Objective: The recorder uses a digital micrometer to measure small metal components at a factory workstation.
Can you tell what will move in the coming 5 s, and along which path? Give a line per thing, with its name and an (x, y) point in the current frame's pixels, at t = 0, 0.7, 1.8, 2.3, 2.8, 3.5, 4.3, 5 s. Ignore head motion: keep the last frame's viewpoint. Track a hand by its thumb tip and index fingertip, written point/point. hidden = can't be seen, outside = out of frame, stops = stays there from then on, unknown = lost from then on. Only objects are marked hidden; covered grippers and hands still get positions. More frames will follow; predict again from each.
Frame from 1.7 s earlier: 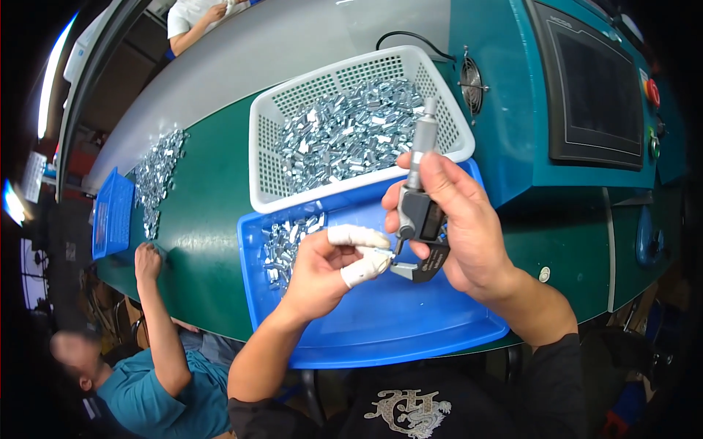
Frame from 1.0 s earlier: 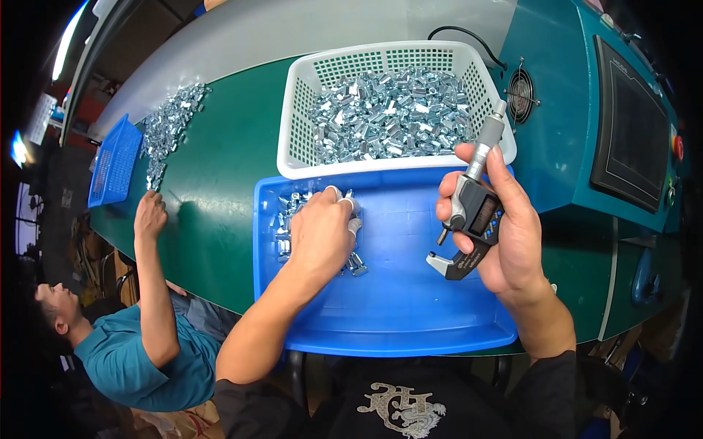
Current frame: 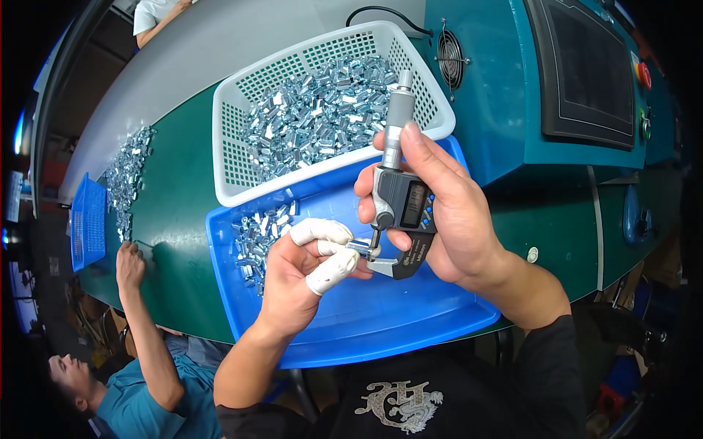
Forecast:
digital micrometer: (400, 198) (396, 198) (400, 198) (398, 200) (403, 198) (417, 187) (393, 203) (387, 200)
left hand: (350, 259)/(346, 235) (341, 255)/(340, 232) (350, 267)/(348, 240) (344, 264)/(349, 234) (359, 252)/(360, 236) (326, 222)/(307, 205) (309, 258)/(312, 242) (351, 267)/(348, 235)
right hand: (420, 122)/(372, 140) (413, 124)/(376, 152) (426, 121)/(376, 148) (420, 124)/(371, 150) (421, 122)/(371, 142) (430, 120)/(395, 134) (407, 128)/(362, 150) (407, 127)/(356, 147)

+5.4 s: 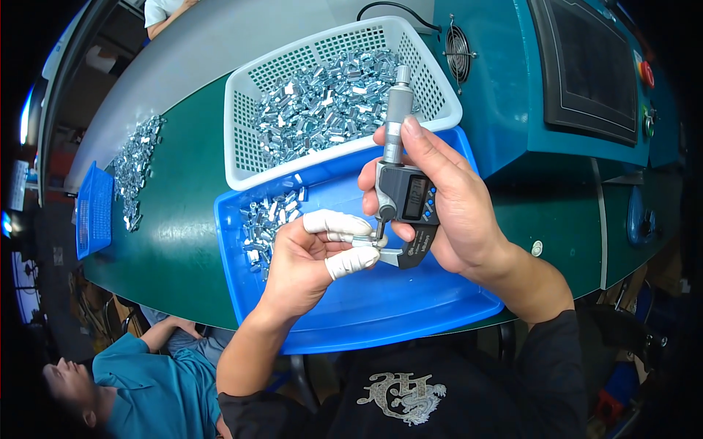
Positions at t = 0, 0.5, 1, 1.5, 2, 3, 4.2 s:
digital micrometer: (402, 190) (427, 187) (445, 187) (416, 192) (409, 191) (407, 190) (414, 191)
small silver metal part: (364, 241) (395, 244) (403, 240) (378, 246) stops
left hand: (369, 258)/(366, 228) (395, 254)/(394, 232) (406, 255)/(405, 230) (376, 259)/(380, 228) (372, 263)/(374, 232) (371, 260)/(372, 230) (374, 265)/(377, 237)
right hand: (420, 117)/(377, 138) (438, 124)/(399, 126) (448, 122)/(416, 130) (431, 116)/(388, 142) (429, 116)/(378, 140) (424, 115)/(378, 142) (433, 116)/(390, 147)

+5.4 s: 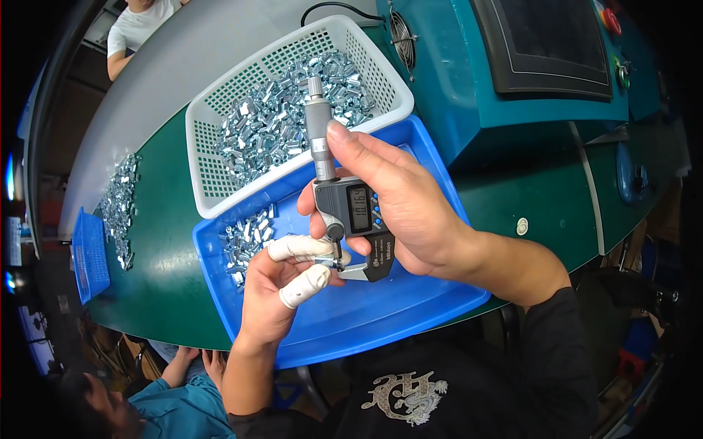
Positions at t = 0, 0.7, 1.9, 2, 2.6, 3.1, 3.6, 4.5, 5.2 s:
digital micrometer: (344, 203) (349, 204) (356, 195) (355, 196) (352, 196) (351, 193) (351, 194) (349, 196) (347, 198)
left hand: (325, 273)/(327, 248) (263, 221)/(254, 205) (327, 265)/(329, 237) (330, 267)/(332, 239) (331, 265)/(331, 235) (331, 267)/(330, 237) (331, 268)/(329, 239) (330, 272)/(327, 242) (330, 275)/(325, 245)
right hand: (343, 124)/(315, 168) (351, 123)/(311, 160) (363, 116)/(319, 151) (363, 117)/(319, 152) (359, 113)/(322, 151) (355, 117)/(312, 147) (353, 113)/(320, 151) (358, 115)/(311, 153) (352, 113)/(316, 164)

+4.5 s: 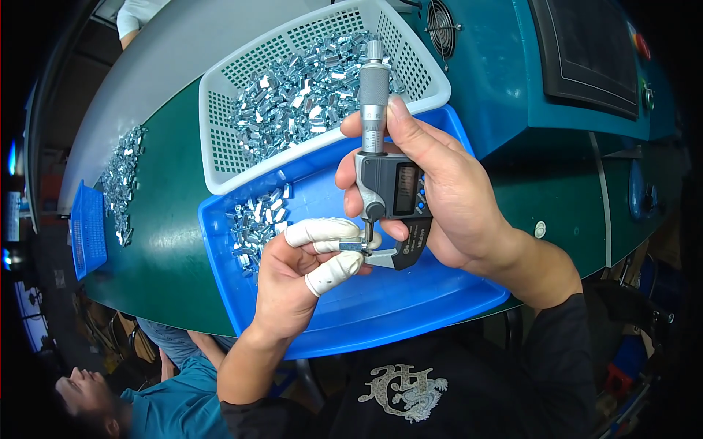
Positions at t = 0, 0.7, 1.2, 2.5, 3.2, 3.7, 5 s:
small silver metal part: (353, 245) (352, 249) (352, 249) (278, 167) hidden hidden hidden
small silver metal part: hidden hidden hidden hidden hidden (343, 227) (358, 241)
left hand: (353, 262)/(352, 229) (352, 265)/(350, 232) (354, 268)/(350, 232) (291, 200)/(274, 167) (295, 207)/(291, 197) (338, 247)/(336, 215) (356, 257)/(354, 231)
right hand: (407, 95)/(346, 130) (403, 92)/(353, 142) (404, 91)/(351, 142) (399, 103)/(355, 134) (401, 103)/(362, 134) (402, 98)/(360, 121) (389, 106)/(353, 132)

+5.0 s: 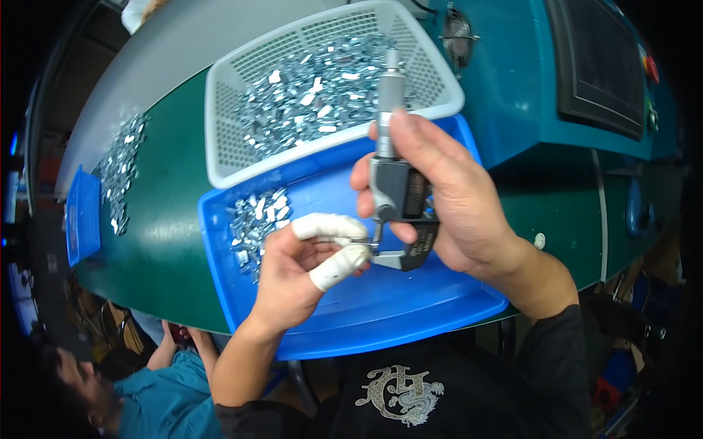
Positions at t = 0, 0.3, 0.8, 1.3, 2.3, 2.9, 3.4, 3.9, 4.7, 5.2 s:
digital micrometer: (398, 185) (406, 183) (407, 180) (412, 176) (335, 153) (335, 155) (348, 165) (369, 158) (358, 171) (362, 166)
small silver metal part: (364, 243) (280, 165) hidden hidden hidden hidden hidden hidden hidden hidden
small silver metal part: hidden hidden hidden (342, 221) (308, 218) (311, 218) (327, 227) hidden hidden hidden
left hand: (361, 259)/(360, 232) (289, 191)/(266, 162) (287, 232)/(277, 226) (353, 235)/(353, 209) (305, 235)/(303, 204) (307, 234)/(308, 204) (318, 230)/(324, 208) (284, 202)/(274, 184) (318, 219)/(321, 195) (321, 234)/(324, 210)
right hand: (407, 110)/(366, 133) (422, 106)/(369, 125) (417, 108)/(368, 125) (428, 97)/(375, 115) (345, 61)/(295, 91) (346, 70)/(306, 102) (355, 82)/(323, 118) (378, 81)/(335, 109) (380, 91)/(329, 124) (384, 91)/(327, 117)

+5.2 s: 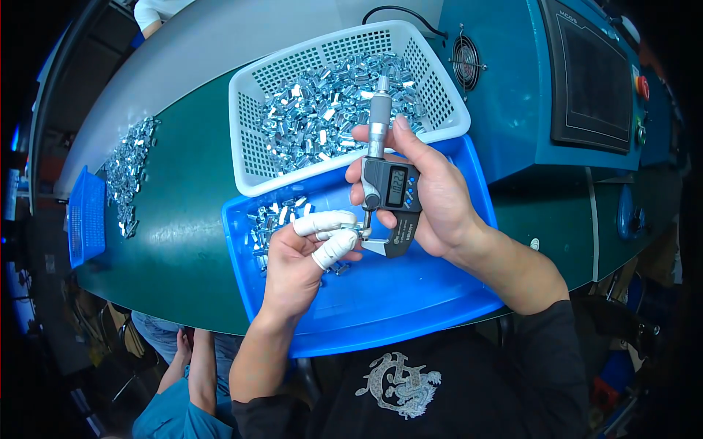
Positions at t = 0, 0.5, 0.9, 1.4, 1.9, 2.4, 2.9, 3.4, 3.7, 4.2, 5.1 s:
digital micrometer: (387, 181) (385, 185) (386, 184) (388, 184) (388, 186) (389, 185) (389, 188) (386, 188) (385, 198) (394, 177) (388, 187)
left hand: (348, 239)/(350, 218) (354, 242)/(356, 216) (353, 245)/(353, 217) (356, 246)/(357, 219) (356, 249)/(357, 220) (355, 245)/(357, 219) (303, 189)/(293, 173) (310, 213)/(305, 200) (316, 220)/(317, 200) (369, 233)/(362, 217) (362, 244)/(357, 221)
right hand: (409, 116)/(355, 135) (397, 122)/(360, 143) (401, 121)/(360, 142) (403, 120)/(362, 143) (402, 119)/(365, 145) (404, 116)/(365, 142) (400, 124)/(361, 146) (389, 128)/(354, 150) (387, 138)/(356, 161) (415, 116)/(368, 138) (397, 123)/(370, 148)

